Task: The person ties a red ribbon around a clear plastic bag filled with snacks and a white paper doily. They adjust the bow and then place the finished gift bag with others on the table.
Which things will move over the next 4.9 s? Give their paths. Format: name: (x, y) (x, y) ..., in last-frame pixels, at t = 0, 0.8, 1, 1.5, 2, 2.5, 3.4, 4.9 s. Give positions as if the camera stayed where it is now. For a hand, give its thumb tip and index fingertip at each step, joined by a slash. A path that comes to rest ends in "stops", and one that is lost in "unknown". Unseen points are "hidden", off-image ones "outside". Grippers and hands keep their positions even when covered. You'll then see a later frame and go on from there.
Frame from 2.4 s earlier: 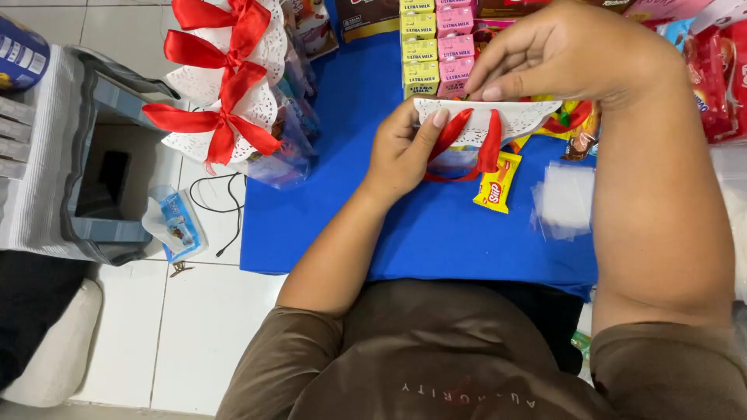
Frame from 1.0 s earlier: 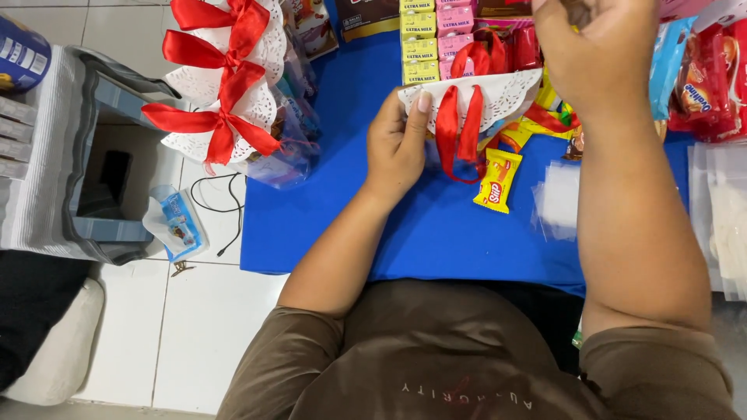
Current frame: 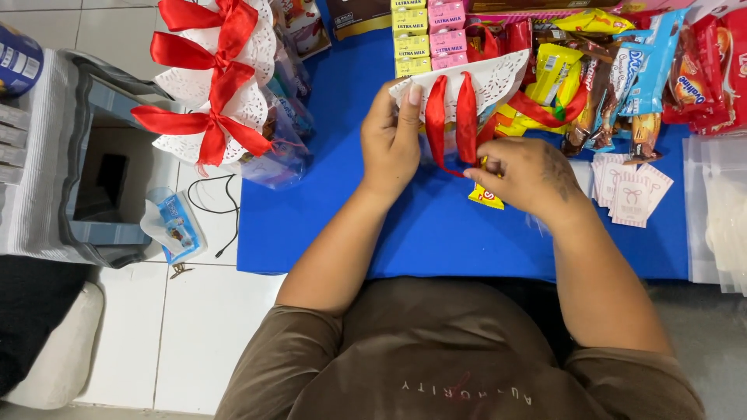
clear snack bag with white doily: (460, 103) (462, 94) (461, 96) (471, 126) (461, 129) (457, 122) (454, 100) (459, 96)
red satin ribbon: (455, 121) (450, 132) (455, 120) (483, 129) (465, 140) (464, 126) (452, 114) (461, 115)
left hand: (416, 93)/(424, 86) (425, 94)/(431, 74) (427, 96)/(431, 67) (448, 124)/(463, 116) (448, 127)/(458, 118) (442, 117)/(451, 112) (429, 83)/(435, 88) (448, 131)/(407, 112)
right hand: (468, 176)/(489, 171) (440, 215)/(442, 215) (464, 211)/(460, 193) (505, 75)/(493, 64) (484, 118)/(467, 107) (493, 89)/(459, 73) (457, 137)/(472, 141) (465, 141)/(485, 128)

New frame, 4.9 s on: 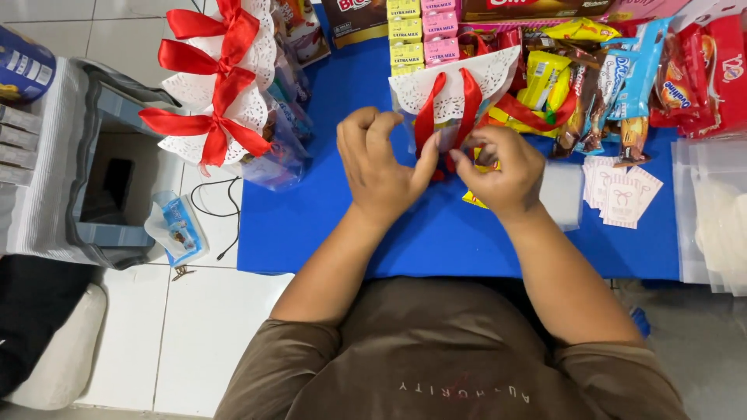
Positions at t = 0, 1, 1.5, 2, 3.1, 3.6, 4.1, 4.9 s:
red satin ribbon: (451, 119) (448, 122) (445, 125) (444, 128) (445, 139) (450, 137) stops
left hand: (437, 133)/(398, 116) (452, 164)/(452, 157) (455, 171)/(443, 145) (452, 166)/(447, 142) (451, 159)/(451, 168) (446, 159)/(444, 161) (444, 161)/(454, 148) (447, 161)/(452, 150)
right hand: (456, 144)/(474, 132) (442, 184)/(442, 168) (442, 174)/(447, 176) (442, 179)/(446, 183) (463, 154)/(450, 146) (463, 137)/(466, 129) (465, 139)/(456, 122) (481, 136)/(481, 132)

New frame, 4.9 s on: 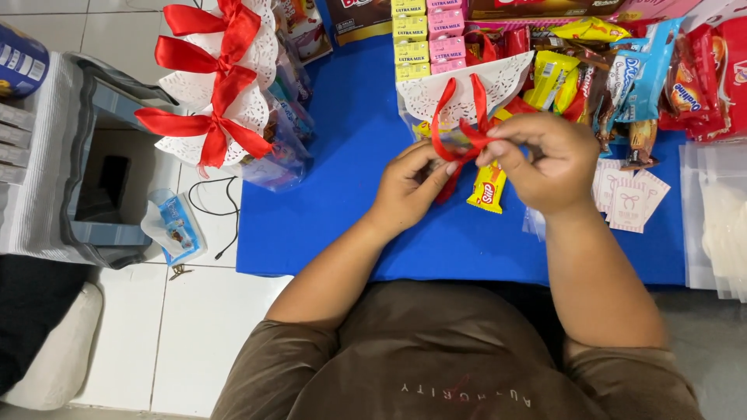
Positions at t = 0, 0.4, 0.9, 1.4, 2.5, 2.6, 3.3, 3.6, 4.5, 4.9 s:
red satin ribbon: (462, 140) (466, 91) (465, 88) (463, 85) (463, 80) (462, 80) (463, 95) (467, 84) (490, 94) (474, 96)
left hand: (455, 164)/(460, 153) (461, 174)/(461, 172) (457, 170)/(458, 169) (449, 158)/(450, 159) (458, 168)/(450, 171) (459, 169)/(450, 172) (444, 161)/(458, 143) (464, 119)/(475, 110) (476, 84)/(470, 77) (478, 151)/(485, 126)
right hand: (491, 140)/(492, 135) (500, 13)/outside (504, 29)/outside (477, 63)/(456, 61) (480, 19)/(490, 5) (477, 21)/(485, 1) (495, 113)/(500, 77) (476, 114)/(480, 100) (480, 95)/(485, 78) (487, 93)/(497, 70)

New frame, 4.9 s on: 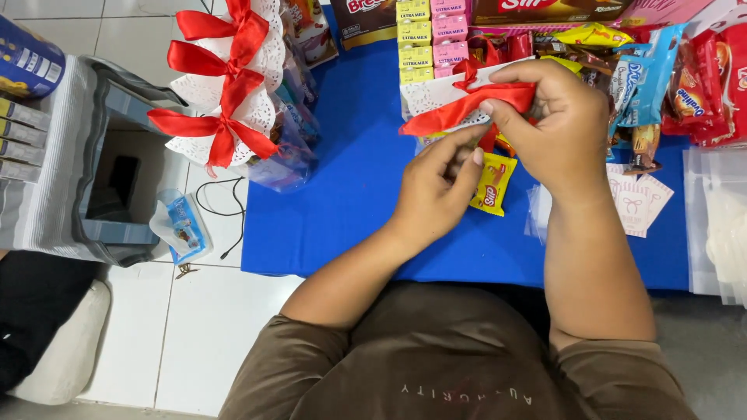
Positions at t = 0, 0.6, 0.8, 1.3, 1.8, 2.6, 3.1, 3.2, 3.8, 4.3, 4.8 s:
left hand: (478, 154)/(485, 129) (470, 108)/(486, 129) (471, 104)/(490, 127) (470, 115)/(478, 111) (473, 105)/(489, 108) (469, 102)/(479, 98) (471, 104)/(479, 95) (471, 101)/(479, 99) (464, 96)/(480, 91) (467, 90)/(491, 107) (476, 94)/(487, 90)
right hand: (487, 98)/(496, 75) (490, 105)/(491, 74) (494, 105)/(490, 74) (497, 90)/(494, 85) (495, 92)/(489, 82) (503, 83)/(498, 72) (480, 52)/(454, 47) (478, 43)/(463, 36) (511, 159)/(518, 123) (472, 220)/(453, 213) (470, 143)/(487, 135)

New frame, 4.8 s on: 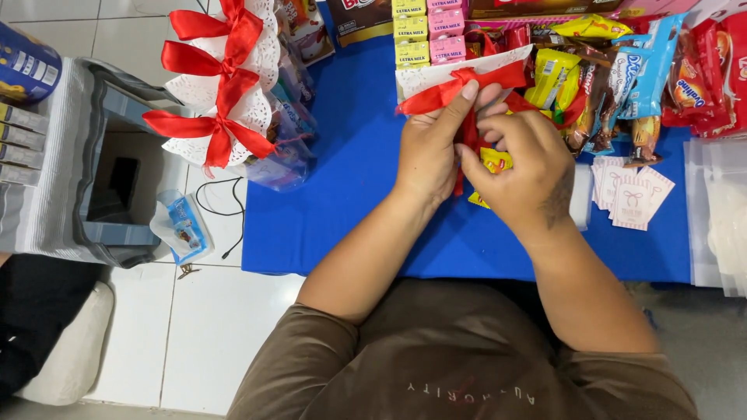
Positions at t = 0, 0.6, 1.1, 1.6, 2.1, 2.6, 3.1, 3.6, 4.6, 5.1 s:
left hand: (473, 88)/(485, 84) (456, 80)/(488, 91) (473, 90)/(481, 78) (472, 95)/(470, 82) (477, 101)/(474, 77) (473, 100)/(474, 84) (471, 98)/(471, 80) (471, 100)/(474, 86) (466, 112)/(458, 91) (471, 87)/(477, 93)
right hand: (469, 138)/(485, 130) (484, 137)/(478, 122) (497, 134)/(499, 126) (535, 103)/(515, 111) (526, 49)/(484, 44) (496, 136)/(474, 113) (517, 107)/(517, 95) (487, 95)/(499, 95) (490, 89)/(500, 86) (488, 88)/(498, 88)

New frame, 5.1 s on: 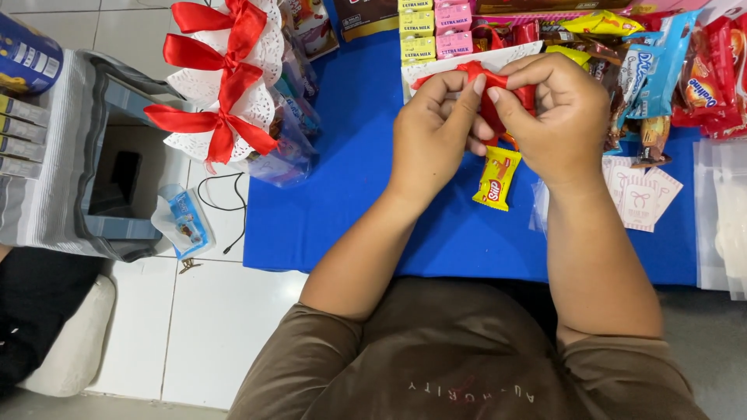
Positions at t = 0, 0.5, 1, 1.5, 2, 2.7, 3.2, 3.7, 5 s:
left hand: (480, 84)/(485, 90) (468, 84)/(478, 84) (457, 97)/(477, 84) (461, 101)/(480, 81) (467, 96)/(476, 84) (465, 93)/(465, 85) (461, 90)/(461, 90) (423, 89)/(426, 88) (410, 78)/(403, 87)
right hand: (497, 85)/(507, 85) (499, 83)/(509, 76) (494, 88)/(501, 65) (496, 85)/(492, 58) (485, 78)/(489, 53) (496, 76)/(495, 71) (513, 68)/(524, 51) (535, 46)/(554, 38) (538, 58)/(559, 40)

